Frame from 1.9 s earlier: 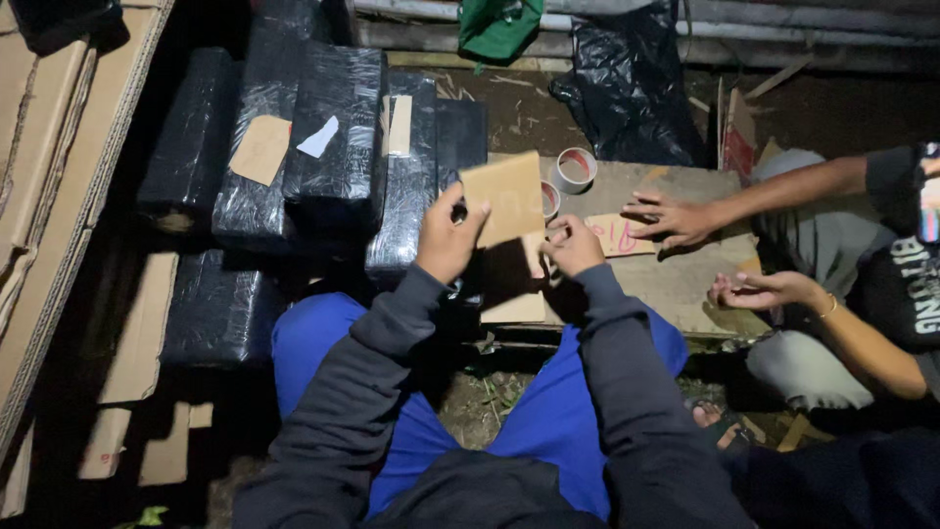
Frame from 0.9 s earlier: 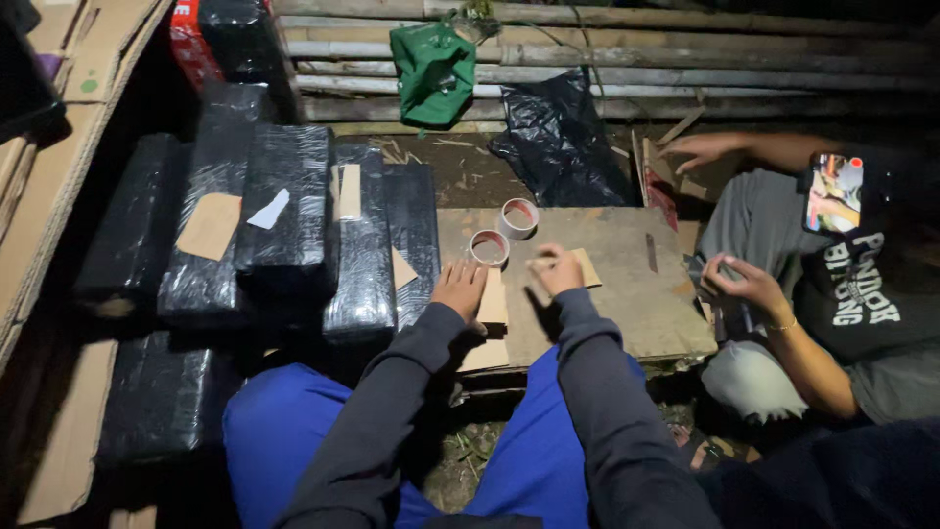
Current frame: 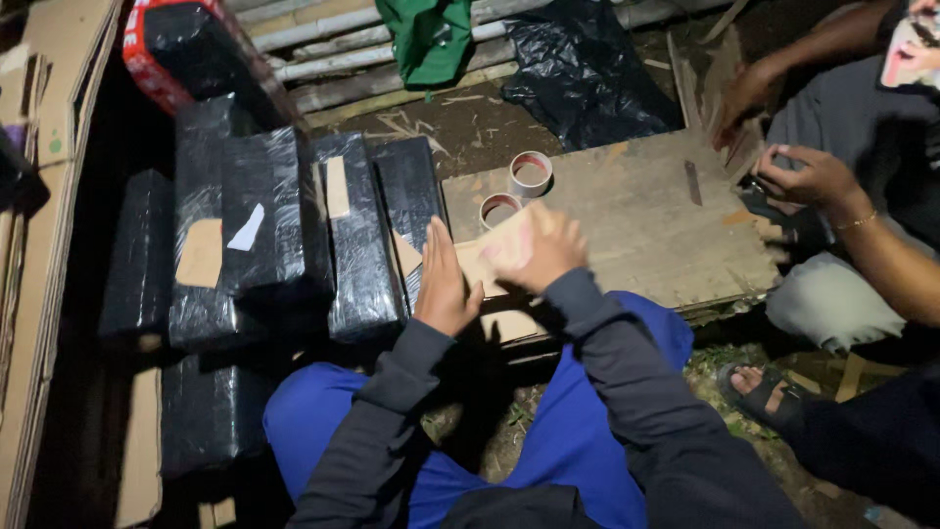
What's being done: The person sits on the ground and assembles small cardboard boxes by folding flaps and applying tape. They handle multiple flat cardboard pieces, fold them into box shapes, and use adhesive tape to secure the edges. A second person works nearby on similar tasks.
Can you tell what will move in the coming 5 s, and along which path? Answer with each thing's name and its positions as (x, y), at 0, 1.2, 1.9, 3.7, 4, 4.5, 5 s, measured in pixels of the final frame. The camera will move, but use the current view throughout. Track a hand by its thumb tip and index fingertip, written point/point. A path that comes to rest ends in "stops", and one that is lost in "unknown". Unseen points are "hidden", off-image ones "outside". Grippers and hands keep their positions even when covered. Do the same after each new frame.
cardboard piece with pink writing: (510, 245) (606, 179) (572, 180) hidden hidden hidden hidden
cardboard piece marked CP: hidden (493, 259) (494, 226) hidden hidden hidden hidden
cardboard square with tape patch: hidden hidden hidden hidden hidden (478, 232) (508, 232)
stack of small cardboard squares: hidden hidden hidden (466, 268) (479, 260) stops
left hand: (485, 287)/(443, 226) (477, 306)/(458, 223) (484, 285)/(451, 220) (476, 296)/(443, 227) (494, 284)/(474, 238) (500, 261)/(445, 202) (509, 288)/(465, 211)
right hand: (501, 256)/(535, 214) (585, 214)/(630, 185) (529, 217)/(532, 181) (544, 168)/(551, 159) (587, 172)/(606, 159) (621, 172)/(659, 161) (555, 206)/(562, 183)

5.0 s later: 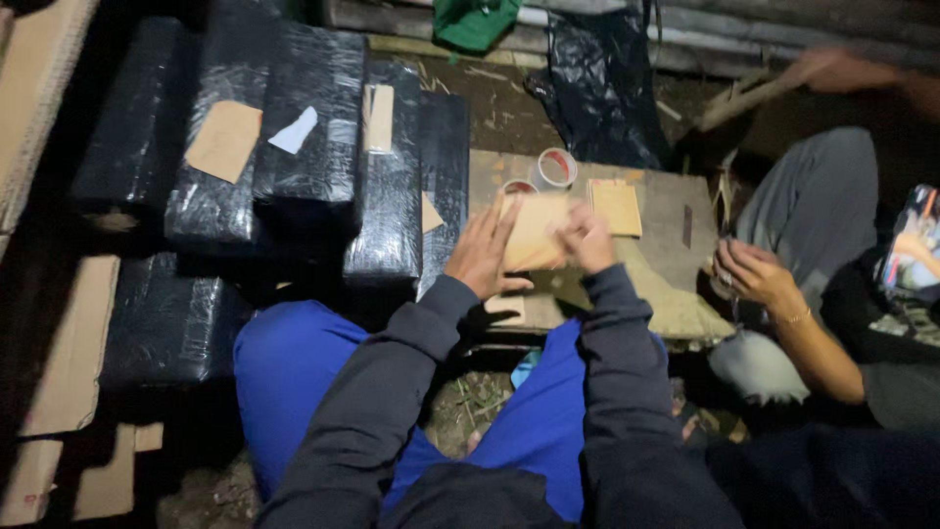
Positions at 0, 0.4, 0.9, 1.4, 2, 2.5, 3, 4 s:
cardboard square with tape patch: (535, 232) (633, 197) (619, 214) (629, 217) (615, 219) (615, 219) hidden hidden
stack of small cardboard squares: (505, 250) (508, 250) (514, 254) (519, 258) (523, 256) (525, 252) (518, 256) (527, 243)
left hand: (527, 286)/(514, 200) (497, 288)/(500, 221) (506, 288)/(502, 217) (507, 290)/(505, 221) (508, 292)/(507, 227) (513, 289)/(513, 215) (512, 288)/(513, 219) (514, 283)/(526, 209)
right hand: (575, 222)/(589, 203) (642, 215)/(669, 221) (604, 226)/(655, 216) (598, 230)/(656, 211) (585, 240)/(641, 212) (563, 224)/(580, 199) (629, 222)/(665, 218) (589, 226)/(636, 196)

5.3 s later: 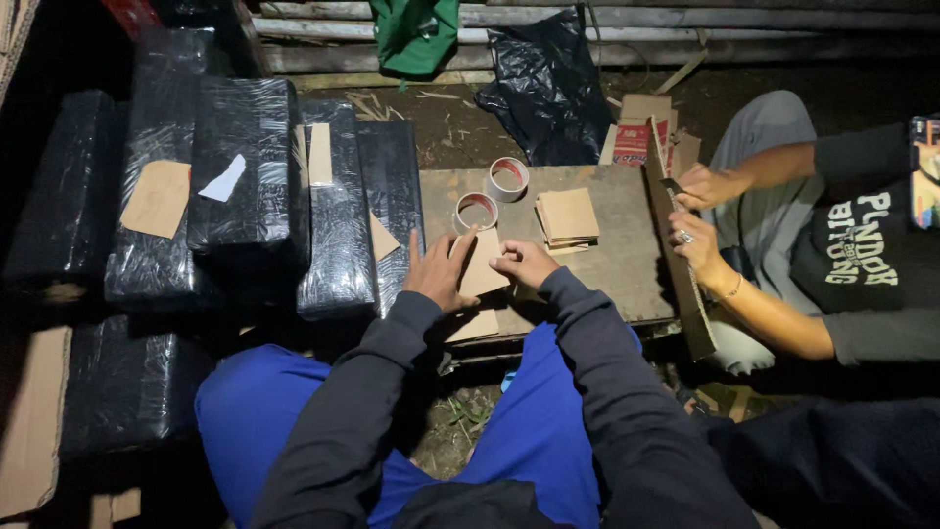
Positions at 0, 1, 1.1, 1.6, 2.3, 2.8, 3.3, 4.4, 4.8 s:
stack of small cardboard squares: (482, 264) (481, 258) (483, 247) (468, 291) (462, 320) (486, 321) (487, 340) (579, 212) (573, 210)
left hand: (478, 302)/(474, 222) (488, 289)/(469, 223) (494, 282)/(467, 213) (462, 352)/(427, 259) (453, 384)/(440, 298) (450, 394)/(440, 300) (449, 395)/(444, 311) (459, 357)/(442, 286) (457, 362)/(452, 303)
right hand: (492, 259)/(494, 259) (576, 217)/(576, 234) (570, 218)/(593, 230) (543, 240)/(601, 209) (490, 316)/(485, 282) (567, 262)/(566, 256) (582, 231)/(600, 220) (601, 232)/(596, 236) (482, 271)/(512, 252)

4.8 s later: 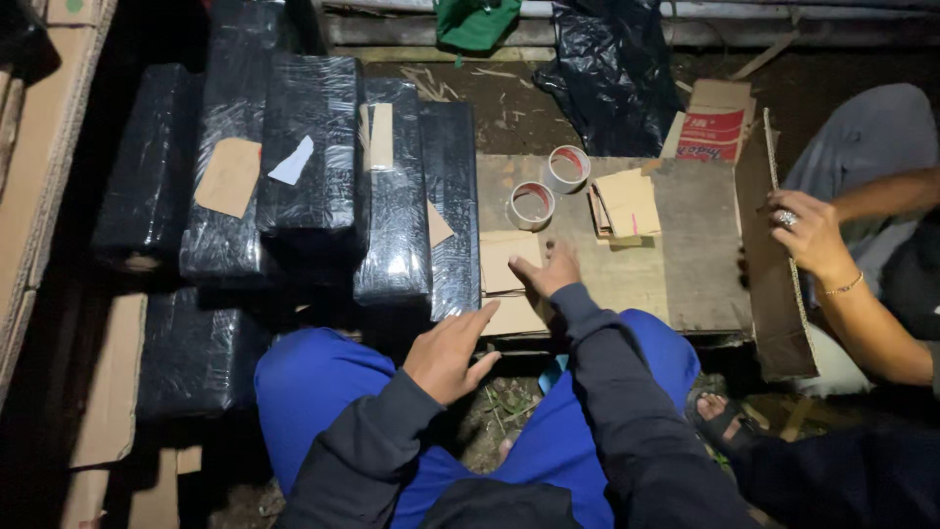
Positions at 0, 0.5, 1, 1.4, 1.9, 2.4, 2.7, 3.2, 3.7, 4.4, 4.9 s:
bunch of creased cardboard pieces: (510, 260) (548, 241) (508, 275) (535, 250) (511, 262) (478, 199) (469, 195) (457, 208) (471, 231) (465, 212) (479, 227)
cardboard square with red lettering: hidden hidden hidden hidden hidden hidden hidden hidden hidden (459, 212) (477, 228)
larger cardboard rectangle: (514, 310) (514, 310) (488, 309) (487, 290) (474, 263) (443, 185) (441, 185) (437, 197) (452, 218) (444, 219) (458, 223)
left hand: (494, 358)/(492, 298) (482, 323)/(469, 286) (464, 313)/(459, 286) (460, 311)/(462, 280) (467, 280)/(461, 268) (425, 216)/(428, 201) (426, 215)/(430, 201) (425, 222)/(429, 214) (448, 235)/(445, 222) (422, 217)/(425, 213) (441, 229)/(443, 223)
right hand: (518, 263)/(550, 244) (561, 241)/(550, 225) (512, 268)/(495, 243) (547, 248)/(530, 225) (532, 257)/(545, 231) (657, 219)/(660, 209) (622, 219)/(663, 201) (587, 213)/(637, 187) (514, 248)/(553, 174) (597, 209)/(649, 188) (472, 276)/(487, 198)

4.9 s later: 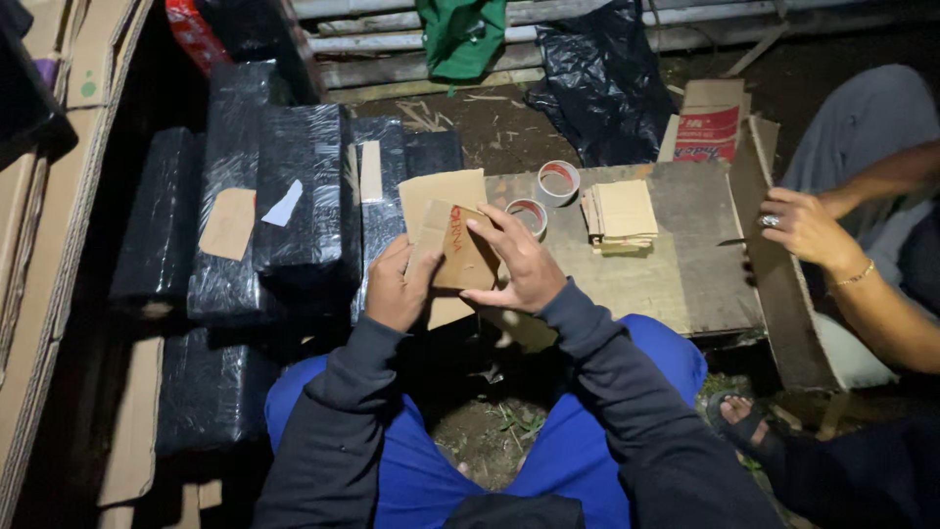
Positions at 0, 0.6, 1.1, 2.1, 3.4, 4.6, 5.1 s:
bunch of creased cardboard pieces: (458, 247) (444, 236) (440, 238) (468, 253) (625, 205) hidden hidden
cardboard square with red lettering: (467, 247) (637, 181) (632, 195) (617, 206) hidden hidden hidden
larger cardboard rectangle: (445, 244) (446, 249) (442, 248) (461, 265) (452, 234) (619, 193) (621, 203)
left hand: (433, 250)/(436, 244) (427, 242)/(431, 245) (424, 242)/(426, 246) (440, 254)/(447, 255) (442, 249)/(436, 221) (461, 255)/(455, 233) (461, 260)/(454, 238)
right hand: (469, 293)/(475, 217) (655, 182)/(633, 172) (632, 200)/(676, 187) (462, 300)/(475, 217) (639, 209)/(668, 204) (655, 217)/(667, 195) (626, 215)/(642, 192)

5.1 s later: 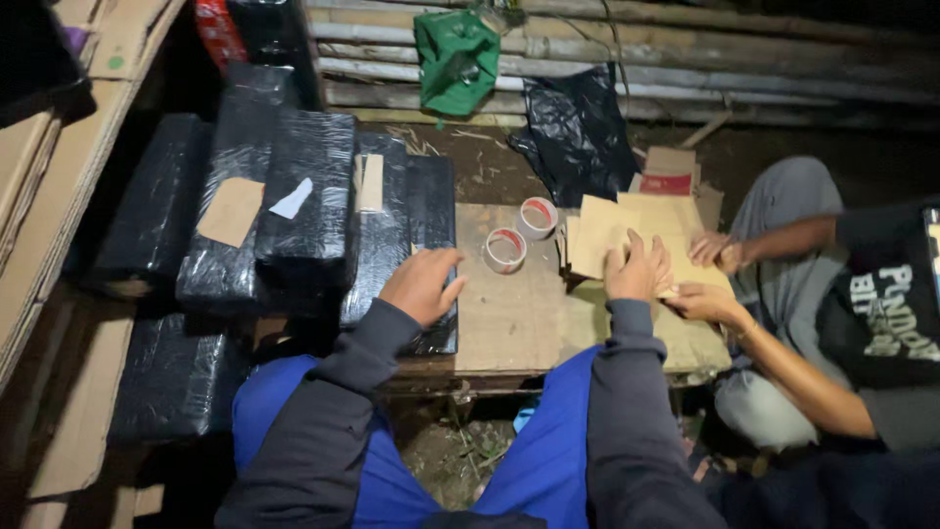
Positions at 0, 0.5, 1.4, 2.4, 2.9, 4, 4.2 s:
tape roll with red-printed core: (505, 250) (505, 250) (505, 250) (468, 231) (163, 146) (245, 213) (245, 213)
tape roll with red-printed core: (538, 217) (538, 217) (538, 217) (515, 186) (499, 199) (220, 167) (220, 167)
left hand: (463, 279)/(458, 257) (466, 291)/(461, 273) (468, 288)/(462, 275) (492, 269)/(422, 192) (215, 189)/(76, 99) (455, 445)/(463, 406) (460, 429)/(463, 393)
right hand: (613, 252)/(629, 232) (480, 372)/(476, 365) (509, 271)/(515, 250) (510, 232)/(516, 199) (512, 227)/(498, 223) (503, 277)/(510, 276) (631, 232)/(637, 231)

